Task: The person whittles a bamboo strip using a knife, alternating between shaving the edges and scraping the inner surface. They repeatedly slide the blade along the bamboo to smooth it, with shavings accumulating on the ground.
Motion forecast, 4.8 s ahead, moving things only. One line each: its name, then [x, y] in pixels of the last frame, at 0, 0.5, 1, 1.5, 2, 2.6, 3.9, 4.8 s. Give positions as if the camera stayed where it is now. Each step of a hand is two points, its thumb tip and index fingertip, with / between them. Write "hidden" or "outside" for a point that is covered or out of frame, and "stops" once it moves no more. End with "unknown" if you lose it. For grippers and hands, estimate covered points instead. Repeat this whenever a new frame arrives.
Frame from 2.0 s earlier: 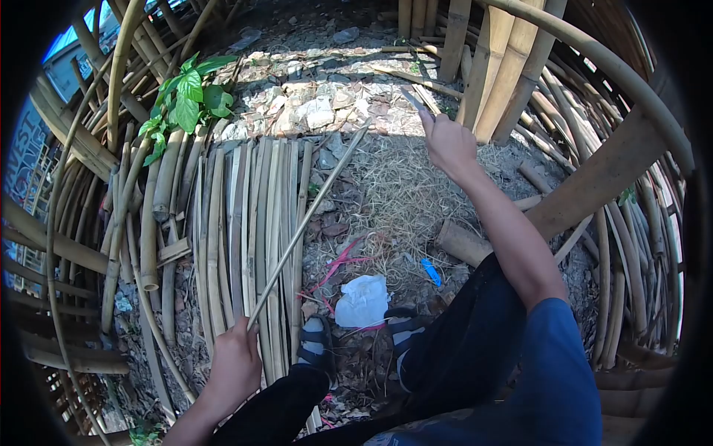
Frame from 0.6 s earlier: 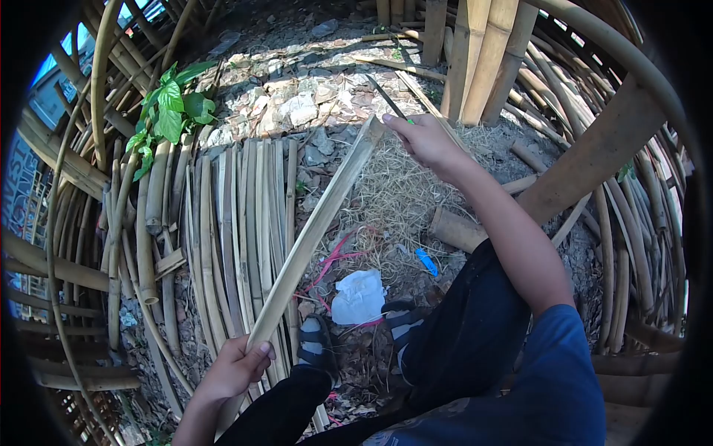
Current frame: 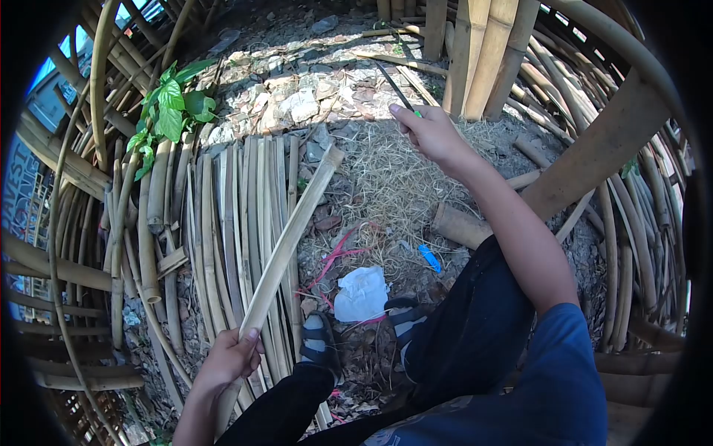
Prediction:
flat split bamboo strip: [273, 273] [283, 268] [293, 274] [298, 286] [293, 285] [301, 286] [296, 279] [301, 285]
green-handled knife: [407, 103] [346, 163] [304, 334] [304, 332] [306, 316] [305, 334] [321, 303] [318, 318]
left hand: [255, 328]/[262, 352] [256, 331]/[262, 354] [264, 332]/[269, 358] [272, 334]/[278, 360] [270, 334]/[276, 362] [271, 341]/[277, 370] [265, 342]/[272, 373] [267, 347]/[274, 377]
right hand: [391, 107]/[405, 131] [347, 168]/[369, 187] [297, 339]/[301, 352] [303, 334]/[307, 348] [310, 320]/[317, 336] [307, 335]/[319, 351] [323, 304]/[330, 318] [318, 322]/[330, 338]

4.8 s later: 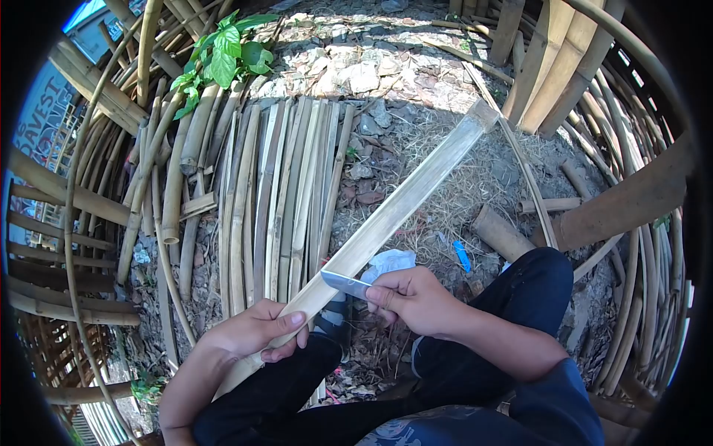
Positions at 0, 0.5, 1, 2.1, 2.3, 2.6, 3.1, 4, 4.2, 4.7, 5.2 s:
flat split bamboo strip: [354, 253] [347, 251] [348, 251] [357, 241] [370, 255] [360, 235] [371, 245] [352, 253] [356, 252] [351, 251] [350, 253]
green-handled knife: [365, 291] [383, 260] [390, 256] [450, 199] [511, 158] [531, 154] [375, 284] [409, 231] [381, 264] [383, 260] [422, 225]
left hand: [303, 313]/[301, 346] [300, 312]/[297, 343] [298, 312]/[297, 344] [294, 319]/[293, 350] [283, 336]/[285, 364] [281, 331]/[285, 358] [291, 324]/[300, 330] [309, 324]/[287, 328] stops
right hand: [365, 295]/[372, 315] [387, 260]/[386, 279] [393, 254]/[394, 272] [452, 196]/[448, 213] [508, 161]/[501, 182] [535, 157]/[515, 172] [379, 283]/[381, 305] [404, 236]/[403, 259] [384, 264]/[389, 287] [388, 257]/[390, 281] [428, 216]/[427, 240]

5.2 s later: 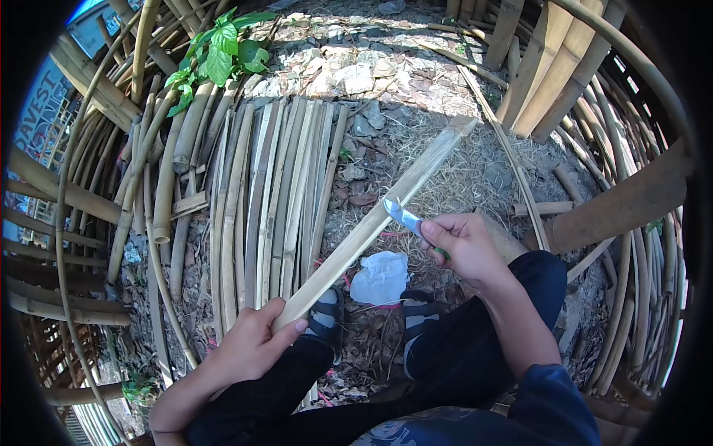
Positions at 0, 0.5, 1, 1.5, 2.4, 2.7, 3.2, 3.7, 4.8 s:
flat split bamboo strip: [345, 254] [369, 248] [364, 242] [363, 238] [361, 240] [365, 241] [348, 231] [356, 244] [349, 245]
green-handled knife: [419, 227] [391, 266] [462, 197] [438, 220] [445, 217] [487, 179] [434, 226] [455, 204] [507, 177]
left hand: [303, 325]/[282, 332] [303, 334]/[284, 338] [296, 334]/[278, 337] [303, 333]/[274, 336] [297, 332]/[271, 332] [297, 334]/[271, 334] [287, 328]/[264, 331] [288, 340]/[270, 342] [283, 339]/[269, 342]
right hand: [425, 218]/[423, 242] [397, 266]/[401, 291] [464, 195]/[461, 218] [442, 216]/[441, 241] [449, 210]/[445, 233] [491, 174]/[486, 200] [445, 219]/[446, 245] [459, 198]/[454, 225] [510, 177]/[501, 206]

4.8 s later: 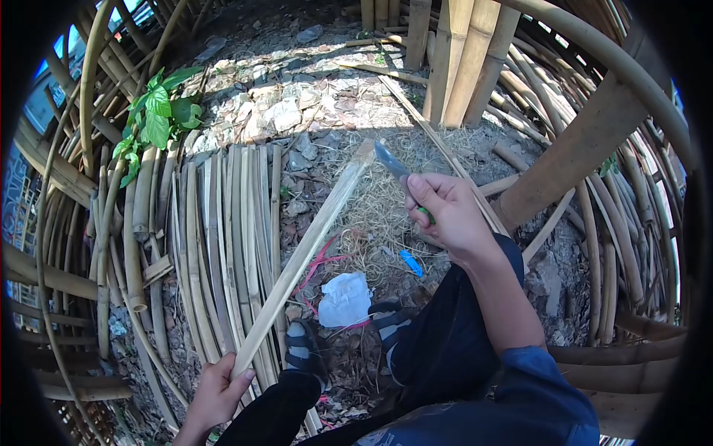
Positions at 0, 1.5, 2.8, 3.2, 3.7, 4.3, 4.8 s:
flat split bamboo strip: [289, 278] [301, 284] [320, 275] [280, 260] [252, 289] [252, 299] [258, 317]
green-handled knife: [404, 178] [394, 201] [422, 171] [451, 172] [380, 169] [313, 267] [302, 287]
left hand: [251, 372]/[242, 378] [259, 373]/[256, 380] [269, 375]/[268, 395] [253, 350]/[250, 364] [248, 340]/[233, 349] [254, 349]/[249, 348] [198, 296]/[263, 335]
right hand: [408, 177]/[407, 207] [406, 177]/[400, 206] [413, 169]/[415, 180] [436, 129]/[432, 140] [382, 143]/[359, 176] [308, 252]/[312, 277] [282, 304]/[293, 300]

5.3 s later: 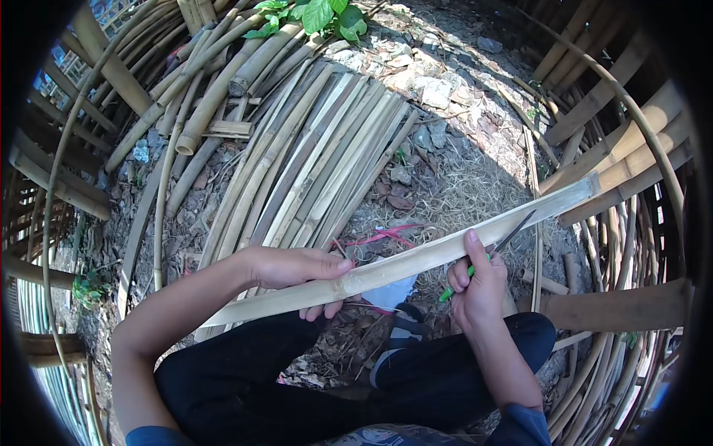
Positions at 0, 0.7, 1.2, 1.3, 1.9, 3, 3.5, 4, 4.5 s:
green-handled knife: [488, 258] [388, 289] [389, 291] [391, 289] [389, 284] [415, 265] [394, 281] [404, 271] [420, 264]
left hand: [349, 254]/[353, 298] [363, 292]/[362, 298] [372, 300]/[369, 303] [370, 297]/[366, 301] [362, 298]/[359, 302] [346, 293]/[340, 301] [357, 297]/[345, 302] [350, 296]/[338, 303] [349, 298]/[339, 304]
right hand: [474, 232]/[469, 244] [393, 288]/[386, 317] [387, 291]/[390, 326] [389, 289]/[390, 321] [391, 286]/[392, 321] [416, 266]/[413, 299] [398, 281]/[401, 316] [409, 269]/[410, 307] [424, 263]/[427, 300]

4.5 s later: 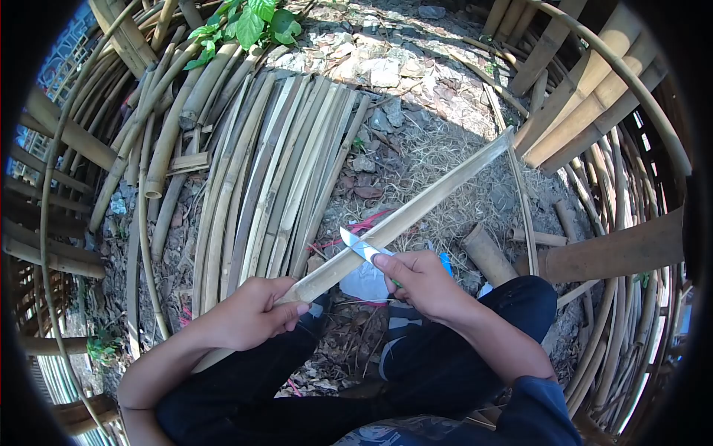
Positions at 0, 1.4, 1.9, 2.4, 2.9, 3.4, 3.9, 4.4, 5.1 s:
flat split bamboo strip: [354, 254] [368, 236] [375, 237] [368, 234] [378, 231] [385, 230] [383, 225] [379, 221] [375, 219]
green-handled knife: [374, 258] [486, 176] [387, 237] [459, 188] [423, 215] [436, 225] [429, 220] [435, 209] [466, 182]
left hand: [306, 308]/[301, 314] [283, 320]/[277, 330] [288, 320]/[279, 327] [278, 319]/[267, 327] [285, 321]/[276, 330] [285, 327]/[283, 327] [289, 320]/[283, 327] [289, 318]/[284, 324] [283, 319]/[280, 322]
right hand: [377, 256]/[392, 292] [487, 174]/[487, 205] [389, 241]/[393, 264] [461, 187]/[459, 227] [425, 222]/[429, 246] [430, 232]/[442, 245] [424, 226]/[446, 240] [423, 213]/[452, 226] [457, 187]/[477, 200]

